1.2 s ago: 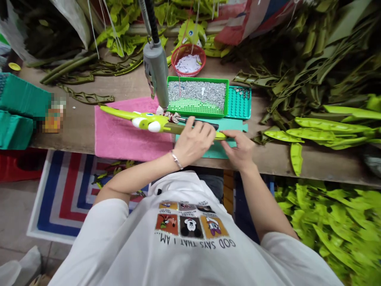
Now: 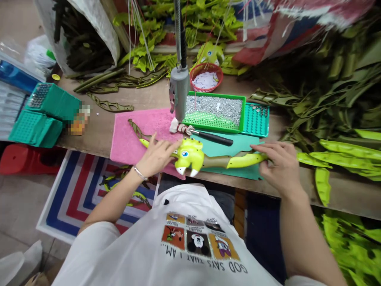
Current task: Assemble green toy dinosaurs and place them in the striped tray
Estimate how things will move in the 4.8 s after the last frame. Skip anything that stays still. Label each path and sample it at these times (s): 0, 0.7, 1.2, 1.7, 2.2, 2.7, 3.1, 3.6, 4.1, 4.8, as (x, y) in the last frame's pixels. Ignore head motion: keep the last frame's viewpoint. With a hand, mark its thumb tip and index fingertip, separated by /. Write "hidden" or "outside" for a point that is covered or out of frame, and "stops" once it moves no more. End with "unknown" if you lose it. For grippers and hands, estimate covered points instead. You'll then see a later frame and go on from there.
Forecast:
green toy dinosaur bow: (190, 156) (212, 153) stops
handful of small silver screws: hidden hidden (223, 106) (211, 119) (191, 162) (192, 165) (188, 167) (187, 164) (189, 168) (187, 170)
left hand: (172, 156)/(181, 141) (202, 149)/(212, 131) (218, 102)/(226, 101) (209, 112)/(217, 110) (190, 151)/(198, 149) (191, 154)/(199, 151) (188, 156)/(196, 153) (183, 156)/(191, 148) (187, 159)/(194, 153) (185, 162)/(192, 154)
right hand: (262, 158)/(247, 147) (226, 115)/(220, 110) (226, 107)/(227, 98) (227, 114)/(231, 108) (223, 146)/(223, 142) (216, 153)/(214, 149) (201, 159)/(197, 156) (202, 151)/(202, 150) (199, 162)/(198, 158) (210, 169)/(209, 167)

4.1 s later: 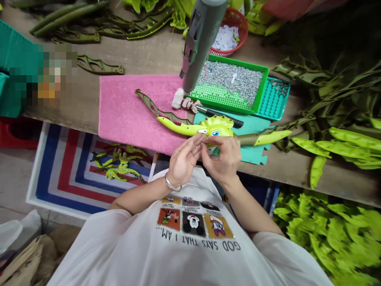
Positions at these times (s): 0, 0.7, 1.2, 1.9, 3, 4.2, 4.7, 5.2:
gray electric screwdriver: (201, 41) (201, 41) (201, 41) (201, 41) (201, 41) (173, 80) (164, 87) (188, 78)
handful of small silver screws: (193, 151) (189, 152) (189, 151) (172, 140) hidden hidden hidden hidden
left hand: (191, 141)/(201, 134) (188, 144)/(196, 135) (187, 143)/(195, 136) (163, 134)/(172, 120) (149, 124)/(154, 116) (191, 123)/(176, 120) (189, 126)/(176, 124) (189, 128)/(176, 124)
right hand: (205, 145)/(206, 140) (215, 152)/(215, 151) (201, 144)/(202, 144) (185, 133)/(184, 132) (163, 121)/(162, 121) (149, 101)/(158, 100) (142, 110)/(150, 106) (157, 103)/(169, 104)

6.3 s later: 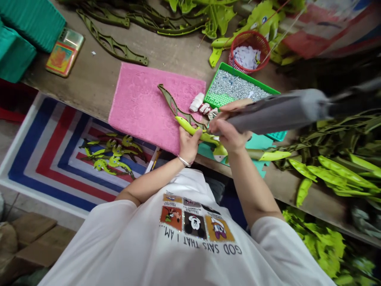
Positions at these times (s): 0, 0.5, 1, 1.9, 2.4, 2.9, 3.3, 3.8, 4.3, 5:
green toy dinosaur bow: (227, 143) (226, 141) (227, 143) (231, 143) (228, 141) (227, 140) (226, 141) (229, 142) (223, 143) (204, 137)
gray electric screwdriver: (274, 113) (295, 139) (319, 140) (328, 127) (298, 149) (274, 167) (374, 154) (326, 98) (317, 95) (354, 97)
left hand: (204, 127)/(190, 125) (204, 127)/(190, 125) (206, 127)/(189, 124) (206, 125)/(190, 124) (225, 163)/(218, 148) (218, 154)/(214, 152) (221, 159)/(213, 150) (224, 160)/(228, 125) (214, 157)/(223, 125) (214, 152)/(222, 127)
right hand: (216, 122)/(222, 113) (237, 133)/(247, 125) (250, 132)/(257, 120) (264, 133)/(269, 127) unknown

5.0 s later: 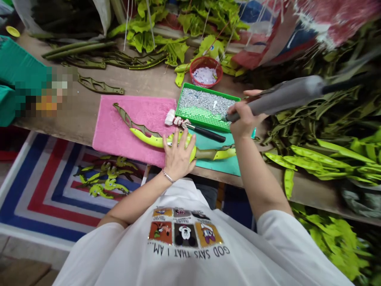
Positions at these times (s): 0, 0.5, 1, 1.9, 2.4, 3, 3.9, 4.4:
green toy dinosaur bow: (182, 147) (183, 146) (181, 147) (169, 143) stops
gray electric screwdriver: (279, 98) (248, 151) (254, 126) (261, 94) (264, 99) (269, 107) (248, 92) hidden
left hand: (195, 159)/(195, 135) (195, 158)/(196, 135) (192, 156)/(194, 135) (200, 155)/(194, 137) (200, 157)/(194, 138) (200, 157)/(193, 138) (203, 156)/(191, 139) (204, 155)/(193, 138)
right hand: (238, 100)/(247, 99) (207, 153)/(213, 146) unknown

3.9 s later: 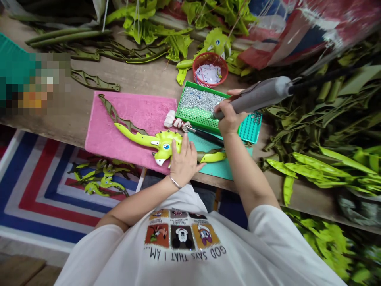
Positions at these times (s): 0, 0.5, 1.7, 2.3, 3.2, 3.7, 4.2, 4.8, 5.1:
green toy dinosaur bow: (167, 147) (168, 146) (167, 147) (167, 147) (168, 146) (168, 146) (118, 182) (126, 173) (127, 174)
gray electric screwdriver: (257, 97) hidden (259, 100) (316, 127) (271, 137) (217, 88) (197, 87) stops
cloth-wrapped hammer with black handle: (195, 131) (195, 131) (195, 131) (195, 131) (195, 131) (195, 131) (195, 131) (193, 128) (168, 149)
left hand: (203, 161)/(191, 142) (204, 160)/(193, 142) (203, 160)/(192, 141) (203, 161)/(218, 151) (205, 162)/(217, 152) (149, 146)/(161, 125) (109, 183)/(99, 166) (120, 187)/(111, 167) (122, 187)/(113, 168)

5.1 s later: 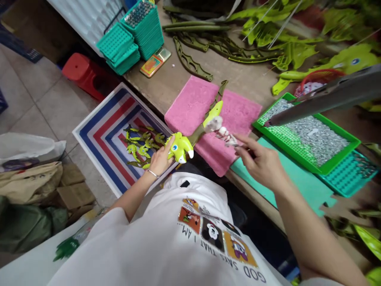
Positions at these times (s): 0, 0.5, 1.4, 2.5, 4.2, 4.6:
green toy dinosaur bow: (180, 149) (183, 150) (177, 150) (184, 123) hidden (178, 111)
cloth-wrapped hammer with black handle: (238, 145) (222, 143) (238, 117) (268, 154) stops
left hand: (172, 156)/(173, 138) (174, 158)/(173, 139) (166, 158)/(169, 139) (181, 135)/(188, 136) unknown
right hand: (236, 148)/(231, 138) (217, 148)/(208, 134) (239, 122)/(235, 107) (307, 127)/(310, 128) (201, 125)/(196, 127) (221, 134)/(224, 125)

